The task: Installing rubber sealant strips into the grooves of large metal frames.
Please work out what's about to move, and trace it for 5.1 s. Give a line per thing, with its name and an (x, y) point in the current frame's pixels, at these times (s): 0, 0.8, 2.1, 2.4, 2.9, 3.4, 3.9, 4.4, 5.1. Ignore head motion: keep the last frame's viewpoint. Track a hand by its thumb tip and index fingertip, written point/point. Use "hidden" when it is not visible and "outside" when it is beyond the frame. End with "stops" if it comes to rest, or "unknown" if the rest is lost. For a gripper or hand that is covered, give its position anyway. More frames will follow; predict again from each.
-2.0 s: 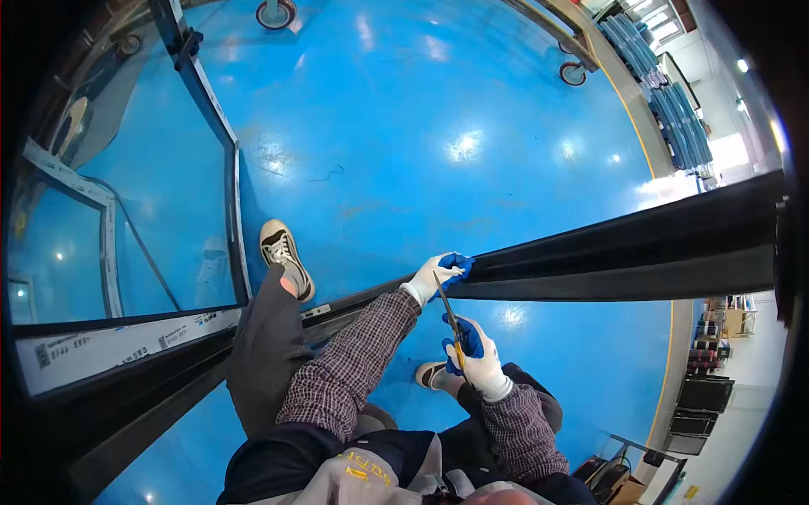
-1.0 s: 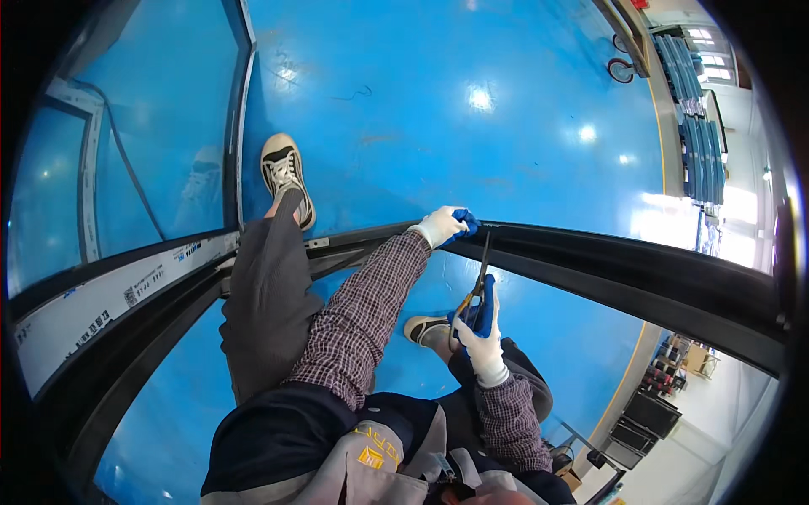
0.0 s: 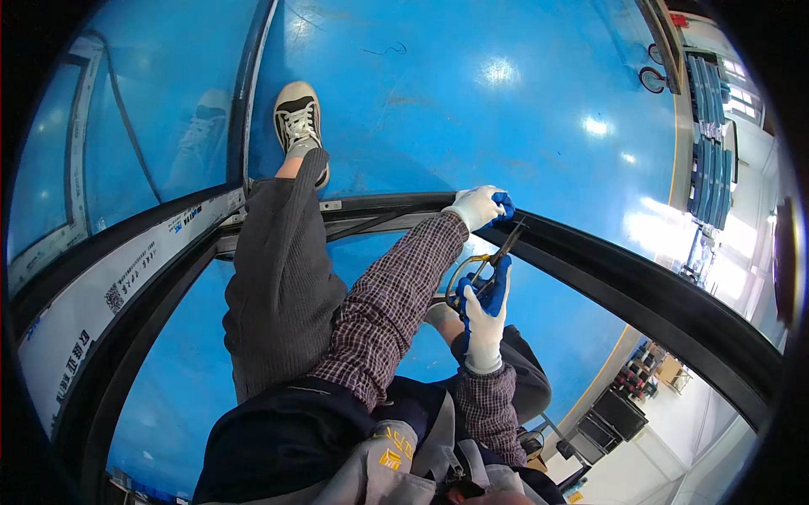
yellow-handled scissors: (493, 261) (490, 264) (496, 264) (496, 274) (497, 295) (498, 287) (502, 285) (504, 283) (497, 276)
black rubber sealant strip: (373, 222) (370, 226) (375, 223) (373, 224) (503, 227) (522, 231) (522, 230) (521, 229) (494, 224)
left hand: (498, 208)/(503, 196) (498, 208)/(499, 200) (505, 201)/(503, 195) (505, 198)/(504, 192) (482, 197)/(486, 192) (479, 195)/(485, 191) (480, 191)/(486, 186) (483, 188)/(489, 183) (478, 185)/(484, 179)
right hand: (465, 290)/(503, 261) (463, 293)/(497, 265) (471, 295)/(505, 264) (473, 304)/(499, 275) (473, 310)/(493, 284) (481, 304)/(488, 281) (488, 298)/(498, 276) (491, 291)/(495, 276) (481, 290)/(488, 282)

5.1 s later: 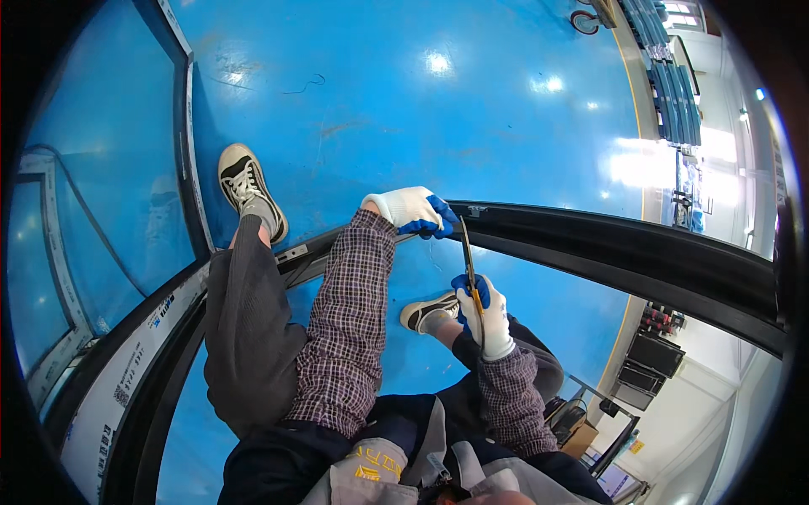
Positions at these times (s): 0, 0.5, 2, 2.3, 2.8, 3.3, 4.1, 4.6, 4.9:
black rubber sealant strip: (455, 225) (446, 184) (509, 316) (508, 309) (503, 307) (491, 310) (487, 303) stops
left hand: (427, 191)/(433, 184) (434, 188)/(441, 179) (420, 215)/(416, 203) (433, 220)/(424, 202) (426, 218)/(416, 204) (422, 223)/(416, 208) (427, 219)/(420, 205) stops
right hand: (458, 294)/(463, 284) (380, 323)/(391, 321) (495, 210)/(502, 210) (496, 211)/(504, 212) (490, 216)/(498, 217) stops

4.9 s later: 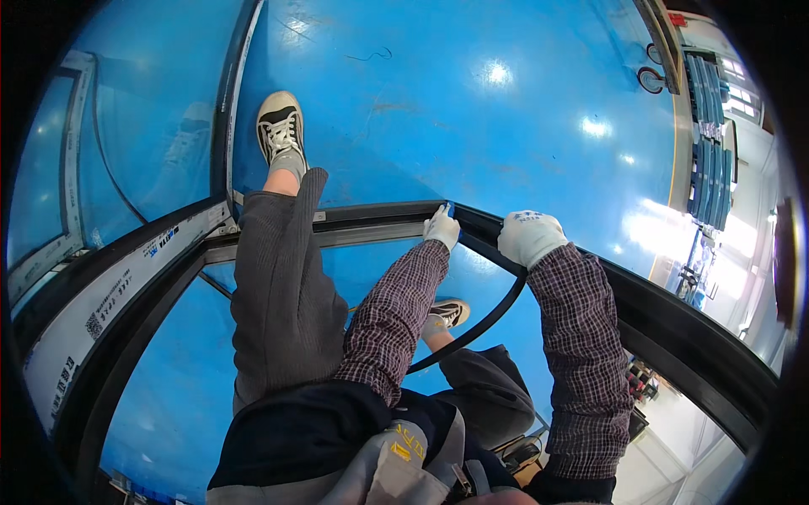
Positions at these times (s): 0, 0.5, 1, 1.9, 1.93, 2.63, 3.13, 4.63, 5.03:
left hand: (450, 220)/(447, 207) (445, 212)/(444, 213) (452, 219)/(452, 210) (452, 213)/(451, 215) (453, 214)/(452, 215) (460, 210)/(458, 210) (441, 201)/(441, 203) (447, 193)/(449, 192) (435, 205)/(437, 203)

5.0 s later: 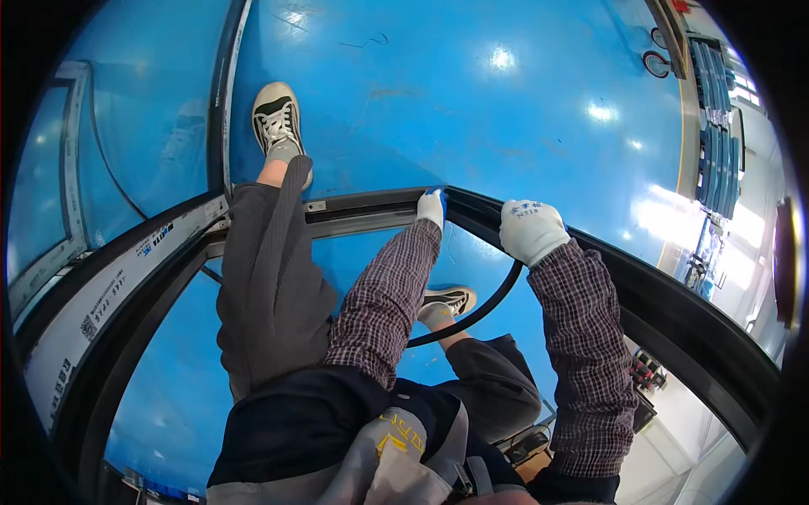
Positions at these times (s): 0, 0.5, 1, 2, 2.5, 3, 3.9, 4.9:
black rubber sealant strip: (485, 309) (492, 297) (475, 283) (478, 290) (483, 290) (491, 286) stops
left hand: (438, 190)/(441, 188) (455, 216)/(454, 209) (436, 175)/(440, 173) (516, 224)/(525, 208) (512, 218)/(516, 204) (520, 216)/(527, 199) (526, 220)/(538, 210) (528, 223)/(535, 216)
right hand: (514, 228)/(519, 232) (504, 218)/(513, 213) (479, 308)/(481, 300) (558, 233)/(564, 205) (541, 225)/(556, 223) (548, 229)/(558, 233) (543, 228)/(550, 226) (546, 231)/(557, 232)

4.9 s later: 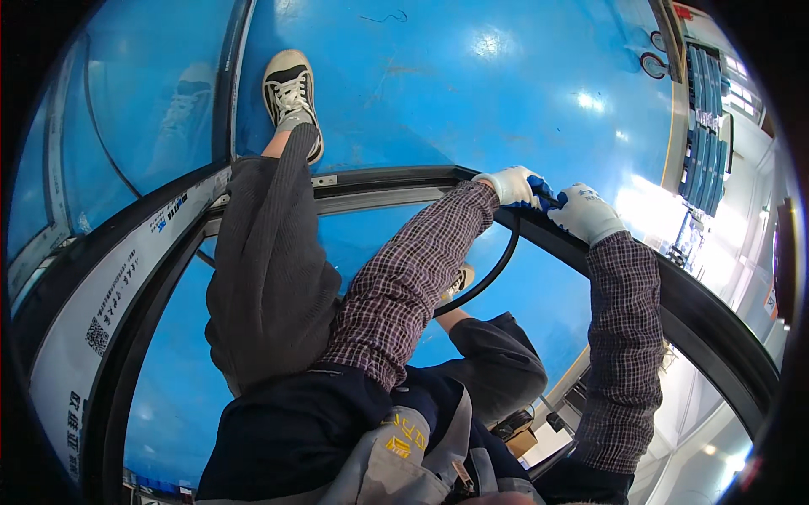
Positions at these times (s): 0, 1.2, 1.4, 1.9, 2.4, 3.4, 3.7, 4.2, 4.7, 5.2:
yellow-handled scissors: hidden hidden hidden hidden hidden (374, 265) (385, 258) (468, 291) (471, 289) (475, 282)
black rubber sealant strip: (502, 261) (500, 266) (498, 267) (497, 263) (496, 264) (483, 248) (471, 254) (451, 263) (444, 259) (441, 246)
left hand: (537, 205)/(542, 199) (543, 209)/(543, 199) (546, 212)/(547, 195) (541, 182)/(541, 177) (555, 213)/(564, 198) (452, 141)/(450, 141) (494, 181)/(477, 188) (497, 180)/(485, 186) (487, 178)/(475, 183) (472, 163)/(463, 173)
right hand: (559, 214)/(567, 216) (565, 212)/(576, 216) (577, 222)/(591, 227) (598, 210)/(614, 204) (516, 318)/(532, 302) (360, 281)/(389, 266) (377, 270)/(394, 255) (459, 311)/(461, 291) (468, 305)/(469, 285) (472, 301)/(472, 281)

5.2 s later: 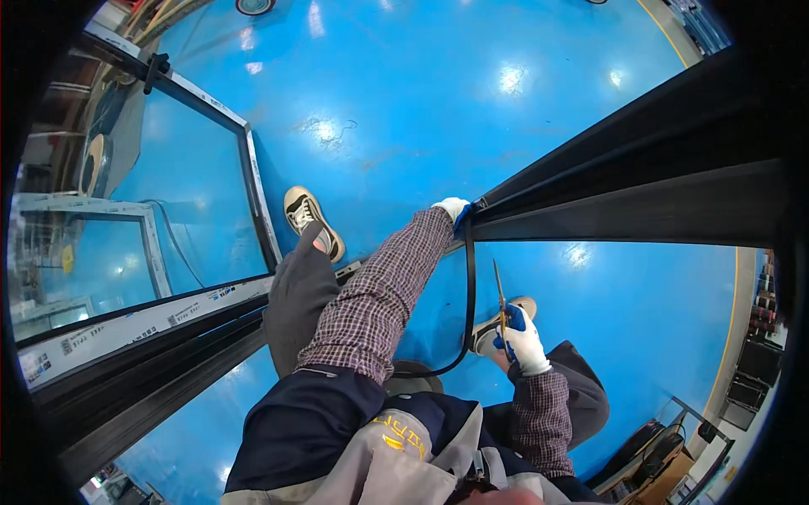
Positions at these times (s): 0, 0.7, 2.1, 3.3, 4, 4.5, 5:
yellow-handled scissors: (502, 311) (477, 293) (461, 263) (461, 257) (435, 262) stops
black rubber sealant strip: (471, 290) (429, 299) (464, 217) (465, 207) (446, 212) stops
left hand: (469, 206)/(469, 218) (451, 212)/(458, 222) (463, 202)/(456, 216) (460, 203)/(453, 215) (420, 208)/(425, 213) (415, 213)/(420, 219) (414, 213)/(419, 217)
right hand: (502, 330)/(502, 311) (480, 294)/(466, 294) (493, 263)/(446, 251) (482, 259)/(441, 251) (428, 264)/(430, 260) stops

